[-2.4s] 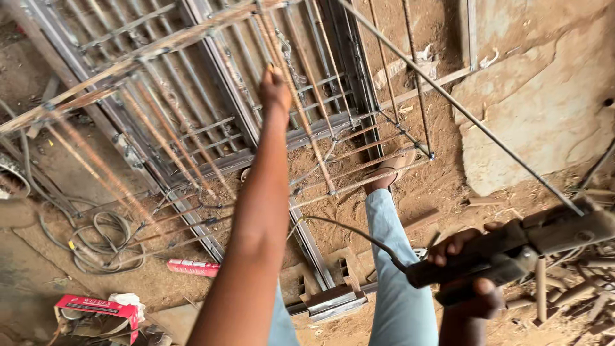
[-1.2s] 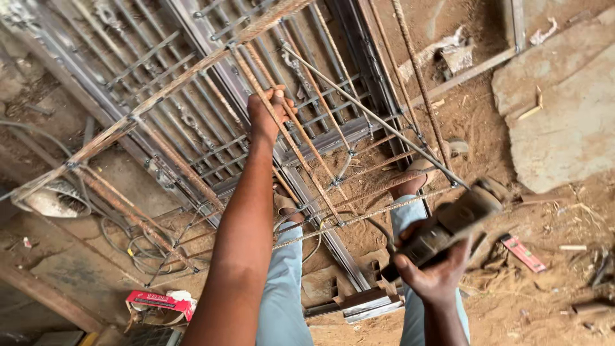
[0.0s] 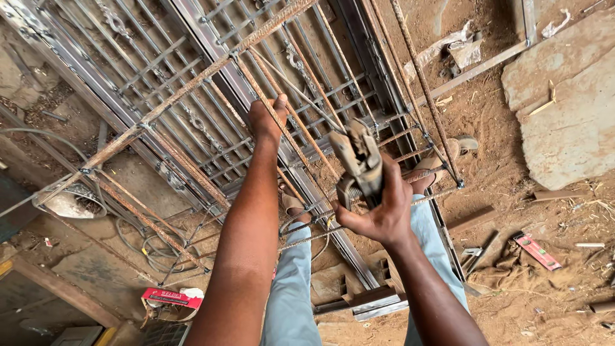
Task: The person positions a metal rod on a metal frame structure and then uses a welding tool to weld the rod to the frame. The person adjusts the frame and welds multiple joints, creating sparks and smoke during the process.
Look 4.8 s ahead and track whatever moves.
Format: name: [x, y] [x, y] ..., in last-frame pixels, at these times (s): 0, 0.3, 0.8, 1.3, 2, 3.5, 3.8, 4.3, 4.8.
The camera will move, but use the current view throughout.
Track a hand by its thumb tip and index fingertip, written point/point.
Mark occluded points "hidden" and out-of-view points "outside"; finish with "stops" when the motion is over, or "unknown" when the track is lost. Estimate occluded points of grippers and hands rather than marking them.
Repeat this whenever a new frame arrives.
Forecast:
welding electrode holder with electrode: [361, 168] [366, 165] [395, 191] [366, 175] [348, 173] [352, 168] [351, 170] [349, 166] [349, 163]
left hand: [283, 96]/[284, 109] [283, 95]/[284, 107] [281, 93]/[290, 99] [285, 101]/[287, 100] [275, 94]/[283, 95] [270, 101]/[273, 111] [268, 99]/[274, 104] [270, 96]/[271, 100] [271, 96]/[275, 103]
right hand: [339, 197]/[371, 149] [341, 199]/[372, 151] [358, 230]/[400, 184] [340, 213]/[373, 170] [329, 206]/[358, 158] [335, 206]/[361, 154] [333, 207]/[361, 153] [332, 204]/[362, 148] [332, 202]/[360, 147]

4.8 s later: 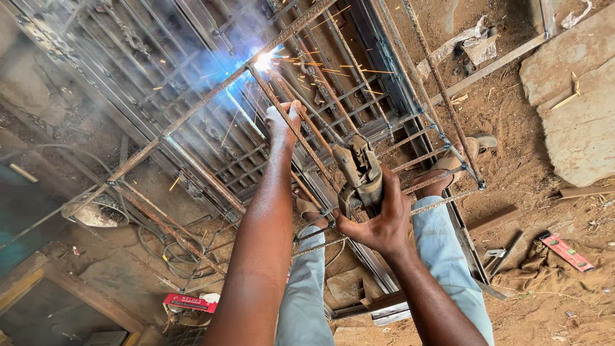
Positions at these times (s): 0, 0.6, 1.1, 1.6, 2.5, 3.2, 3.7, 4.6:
welding electrode holder with electrode: [360, 176] [368, 168] [374, 175] [360, 171] [397, 244] [306, 236] [304, 201] [297, 199]
short rusty metal rod: [313, 129] [313, 129] [316, 130] [315, 129] [335, 120] [345, 157] stops
left hand: [297, 101]/[299, 108] [296, 103]/[300, 108] [298, 100]/[302, 108] [299, 102]/[302, 109] [326, 82]/[324, 95] [285, 271]/[315, 252] [290, 266]/[315, 230] [289, 259]/[317, 222]
right hand: [339, 210]/[374, 163] [340, 204]/[376, 159] [345, 207]/[379, 164] [339, 206]/[371, 160] [347, 257]/[412, 245] [298, 249]/[311, 230] [307, 220]/[318, 207] [304, 218]/[309, 198]

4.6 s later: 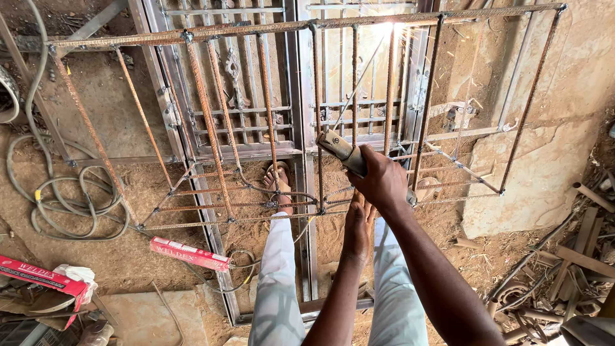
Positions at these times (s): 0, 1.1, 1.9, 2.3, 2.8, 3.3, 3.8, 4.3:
welding electrode holder with electrode: [344, 154] [344, 159] [366, 253] [404, 279] [426, 269] [424, 239] stops
left hand: [355, 204]/[358, 180] [365, 211]/[357, 185] [389, 287]/[374, 244] [420, 306]/[396, 254] [428, 312]/[415, 276] [387, 271]/[394, 254] [393, 274]/[399, 258] [396, 278]/[402, 257]
right hand: [348, 174]/[359, 152] [347, 170]/[360, 155] [375, 263]/[383, 242] [392, 276]/[409, 259] [397, 278]/[429, 251] [400, 250]/[426, 234] [405, 254]/[425, 240] [405, 256]/[425, 238]

